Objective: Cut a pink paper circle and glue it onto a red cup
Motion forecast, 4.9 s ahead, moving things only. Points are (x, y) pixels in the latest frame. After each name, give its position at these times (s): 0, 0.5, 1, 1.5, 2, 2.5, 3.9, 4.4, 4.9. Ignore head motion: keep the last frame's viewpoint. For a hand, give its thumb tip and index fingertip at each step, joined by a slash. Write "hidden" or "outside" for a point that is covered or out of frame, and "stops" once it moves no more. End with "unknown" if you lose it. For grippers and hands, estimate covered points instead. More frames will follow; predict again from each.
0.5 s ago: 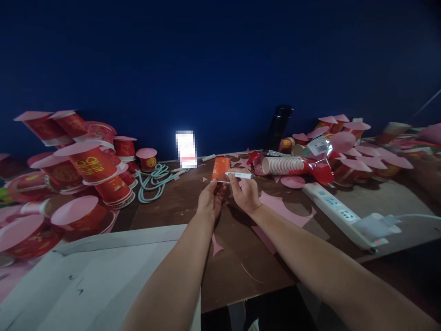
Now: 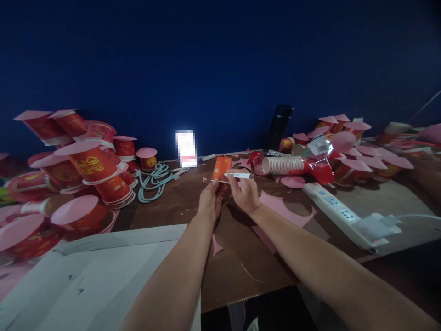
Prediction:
left hand: (218, 179)/(221, 179) (220, 179)/(222, 180) (218, 179)/(222, 180) (216, 179)/(219, 179) (215, 179)/(218, 179) (215, 179)/(217, 179) (207, 178)/(209, 178) (211, 178)/(214, 178) (204, 173)/(219, 173)
right hand: (230, 177)/(227, 173) (230, 177)/(227, 173) (230, 176)/(228, 173) (234, 174)/(230, 171) (232, 176)/(229, 172) (228, 179)/(226, 177) (236, 171)/(236, 168) (230, 175)/(233, 177) (229, 179)/(230, 177)

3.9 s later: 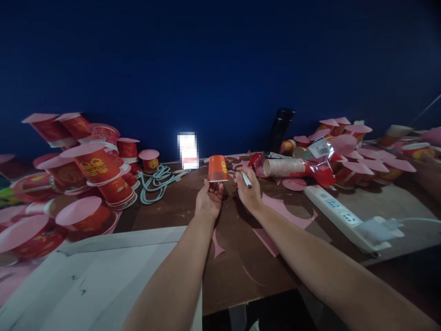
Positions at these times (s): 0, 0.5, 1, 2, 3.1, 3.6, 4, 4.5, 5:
red paper cup: (218, 169) (223, 170) (221, 169) (229, 166) (219, 166) stops
white marker pen: (246, 179) (247, 180) (247, 181) (249, 177) (234, 158) (230, 159) stops
left hand: (208, 180)/(210, 180) (212, 180)/(215, 180) (206, 175)/(220, 176) (216, 164)/(223, 163) (210, 165)/(218, 161) (210, 165)/(217, 162) (211, 164)/(219, 162) stops
right hand: (237, 174)/(237, 170) (231, 177)/(234, 179) (230, 181)/(231, 179) (234, 175)/(236, 176) (229, 157)/(226, 149) (222, 159)/(219, 153) stops

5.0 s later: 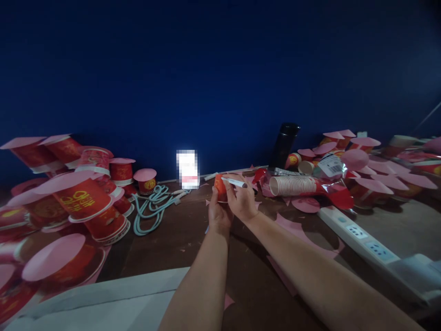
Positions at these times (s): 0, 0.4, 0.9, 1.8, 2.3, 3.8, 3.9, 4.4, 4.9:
white marker pen: (235, 182) (235, 182) (235, 181) (244, 177) (240, 177) stops
right hand: (227, 182)/(222, 176) (226, 182)/(223, 177) (226, 183)/(223, 179) (234, 177)/(230, 173) (230, 178)/(226, 175) stops

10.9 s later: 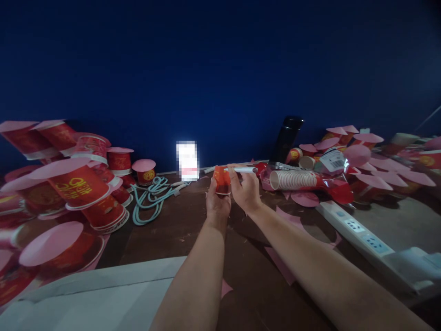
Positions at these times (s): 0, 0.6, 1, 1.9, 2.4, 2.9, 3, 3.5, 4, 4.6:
red paper cup: (222, 180) (222, 180) (222, 180) (221, 180) (221, 180) (223, 180) (224, 181) (234, 187) (234, 186) (230, 187)
white marker pen: (242, 169) (240, 170) (240, 170) (240, 170) (240, 170) (249, 182) (247, 183) (252, 185) (251, 183) (252, 192)
left hand: (215, 178)/(218, 176) (217, 178)/(219, 175) (215, 178)/(218, 175) (213, 178)/(218, 175) (210, 178)/(213, 176) (209, 178)/(218, 175) (210, 178)/(220, 175) (221, 181)/(232, 178) (237, 185)/(238, 180) (232, 186)/(233, 182)
right hand: (231, 170)/(227, 168) (229, 171)/(225, 168) (229, 171)/(226, 169) (230, 171)/(227, 168) (232, 164)/(227, 157) (239, 180)/(245, 167) (238, 178)/(243, 167) (246, 179)/(237, 175) (248, 177)/(243, 173) (245, 187)/(242, 179)

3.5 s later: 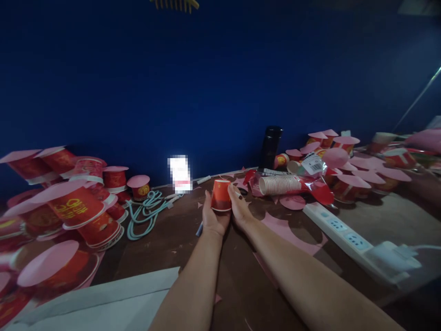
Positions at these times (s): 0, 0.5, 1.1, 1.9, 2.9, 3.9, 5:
left hand: (209, 191)/(220, 188) (224, 194)/(225, 189) (220, 195)/(221, 191) stops
right hand: (230, 188)/(224, 184) (234, 186)/(231, 182) (228, 195)/(226, 188) (228, 194)/(227, 190) (228, 193)/(228, 190) (228, 194)/(227, 192) (226, 196)/(226, 195)

